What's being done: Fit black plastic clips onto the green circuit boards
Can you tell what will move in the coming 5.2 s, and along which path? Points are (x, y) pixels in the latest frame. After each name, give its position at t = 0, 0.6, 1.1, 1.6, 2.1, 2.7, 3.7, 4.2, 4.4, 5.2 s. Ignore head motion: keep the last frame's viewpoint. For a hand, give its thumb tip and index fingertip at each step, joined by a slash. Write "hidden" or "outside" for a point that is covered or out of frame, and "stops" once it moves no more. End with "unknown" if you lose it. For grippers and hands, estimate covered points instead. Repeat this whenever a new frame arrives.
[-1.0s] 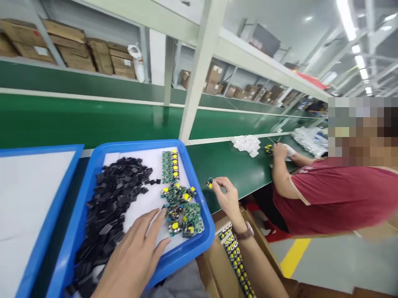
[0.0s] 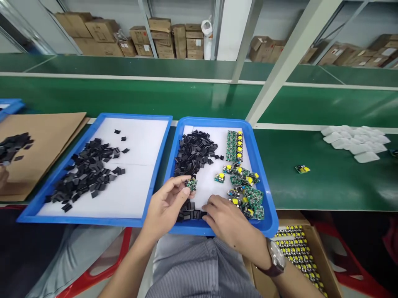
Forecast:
green circuit board with yellow transformer: (192, 184) (171, 190) (186, 196) (212, 206) (213, 205) (213, 207) (216, 206) (215, 208) stops
black plastic clip: hidden (209, 204) (212, 206) (217, 206) (216, 208) (216, 209) stops
left hand: (189, 189)/(192, 179) (178, 197)/(181, 187) (188, 203)/(193, 186) (211, 217)/(213, 198) (211, 215)/(213, 200) (211, 219)/(214, 202) (211, 217)/(215, 202) (211, 223)/(212, 207) (212, 219)/(214, 205) (214, 223)/(216, 206)
right hand: (205, 217)/(204, 216) (216, 204)/(208, 200) (218, 208)/(210, 204) (220, 209)/(217, 208) (219, 213)/(215, 211) (221, 214)/(218, 213) (220, 215)/(219, 214) (218, 215)/(217, 216) (220, 215)/(217, 216) (222, 216)/(217, 214)

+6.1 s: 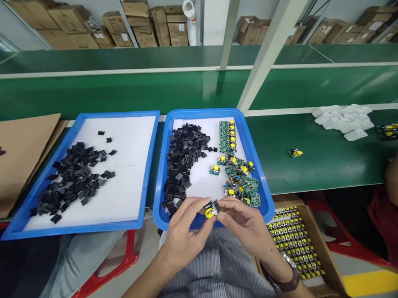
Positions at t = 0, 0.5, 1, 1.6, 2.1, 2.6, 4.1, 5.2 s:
green circuit board with yellow transformer: (211, 210) (208, 211) (206, 209) (217, 204) (290, 158) (293, 157) stops
green circuit board with yellow transformer: (215, 170) (215, 170) (215, 170) (215, 170) (215, 170) (201, 163) (187, 204) (198, 200)
black plastic clip: hidden hidden hidden hidden hidden hidden (201, 199) (213, 196)
left hand: (210, 217)/(213, 199) (209, 216)/(210, 196) (206, 213)/(208, 196) (213, 214)/(213, 190) (211, 184)/(214, 171) (200, 171)/(205, 154) (198, 203)/(202, 208) (208, 200)/(211, 204)
right hand: (219, 216)/(216, 206) (215, 214)/(206, 203) (215, 215)/(203, 202) (221, 210)/(221, 201) (282, 155)/(289, 146) (222, 193)/(215, 185) (205, 202)/(203, 199) (214, 200)/(210, 192)

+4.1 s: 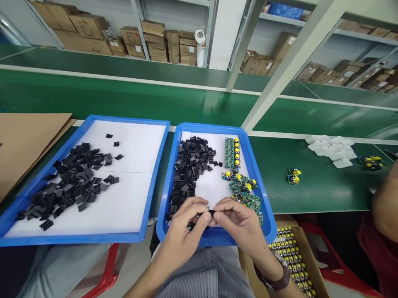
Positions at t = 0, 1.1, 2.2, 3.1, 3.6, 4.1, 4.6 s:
green circuit board with yellow transformer: (197, 217) (208, 213) (204, 200) (208, 203) stops
black plastic clip: (211, 213) (223, 211) (225, 211) (224, 219) (223, 237) (218, 230) (218, 239)
left hand: (208, 216)/(211, 222) (218, 214)/(221, 219) (212, 214)/(221, 202) (217, 219)/(222, 223) (218, 238)/(222, 242) (212, 232)/(221, 232) (211, 241)/(223, 241)
right hand: (216, 216)/(214, 213) (224, 215)/(221, 206) (229, 211)/(227, 208) (227, 223)/(223, 221) (226, 241)/(225, 242) (225, 242)/(218, 238) (221, 242)/(220, 244)

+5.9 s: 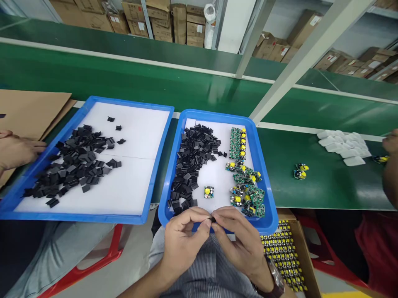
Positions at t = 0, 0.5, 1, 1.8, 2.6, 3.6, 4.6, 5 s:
green circuit board with yellow transformer: (209, 192) (209, 192) (209, 192) (223, 205) (221, 209) (220, 209) (224, 209) (223, 214)
black plastic clip: (212, 219) (213, 216) (231, 218) (237, 209) (224, 208) (222, 210) (225, 210) (226, 214)
left hand: (209, 220)/(212, 226) (212, 220)/(214, 229) (225, 222)/(232, 222) (217, 212)/(219, 198) (217, 216)/(222, 204) (218, 221)/(220, 204) (219, 220)/(227, 202) (223, 224)/(229, 209)
right hand: (219, 227)/(213, 221) (220, 224)/(211, 217) (235, 222)/(233, 219) (239, 210)/(238, 208) (229, 213)/(223, 212) (225, 212)/(222, 213) (228, 210)/(224, 210) (229, 211)/(228, 215)

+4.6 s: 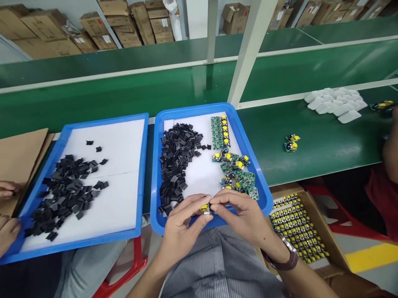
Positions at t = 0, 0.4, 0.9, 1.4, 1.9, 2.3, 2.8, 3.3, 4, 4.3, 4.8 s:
green circuit board with yellow transformer: (206, 208) (209, 212) (205, 215) (206, 218) (205, 213) (280, 158) (289, 137) (290, 144) stops
green circuit board with yellow transformer: (227, 188) (227, 188) (227, 188) (227, 188) (227, 188) (227, 188) (227, 189) (190, 189) (193, 203) (195, 197) (203, 204)
black plastic clip: (211, 207) (214, 210) (211, 214) (209, 218) (205, 211) hidden hidden hidden hidden hidden hidden
left hand: (209, 218)/(211, 198) (213, 221)/(215, 205) (209, 222)/(209, 203) (207, 227)/(209, 208) (207, 218)/(207, 199) (210, 199)/(209, 178) (221, 187)/(225, 187) (187, 194)/(193, 196) (196, 206)/(197, 198) (192, 203)/(194, 186) (202, 212)/(200, 191)
right hand: (214, 207)/(209, 207) (217, 207)/(215, 211) (215, 213)/(212, 208) (212, 223)/(211, 206) (207, 224)/(205, 202) (283, 159)/(276, 152) (278, 137)/(285, 124) (204, 214)/(201, 217) (209, 196)/(205, 190) (212, 200)/(209, 195) (211, 205)/(207, 202)

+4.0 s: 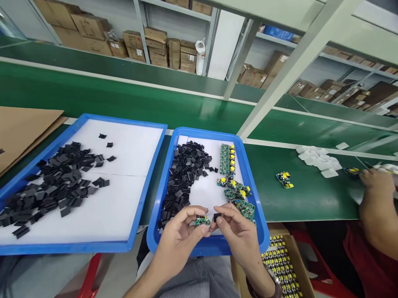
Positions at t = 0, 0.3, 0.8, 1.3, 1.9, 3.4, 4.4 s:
green circuit board with yellow transformer: (202, 221) (204, 215) (212, 223) (212, 224) (211, 228) (209, 234) (207, 240)
black plastic clip: (217, 218) (219, 220) (218, 223) (218, 222) (216, 228) (215, 233) (214, 241)
left hand: (207, 224)/(207, 216) (202, 221)/(204, 204) (210, 233)/(209, 210) (210, 234)/(211, 219) (212, 237)/(212, 224) (208, 243)/(215, 225) (209, 251)/(217, 231)
right hand: (219, 217)/(215, 209) (222, 221)/(220, 215) (220, 227)/(220, 222) (223, 231)/(220, 224) (220, 235)/(214, 231) (216, 234)/(215, 232) (216, 247)/(216, 233)

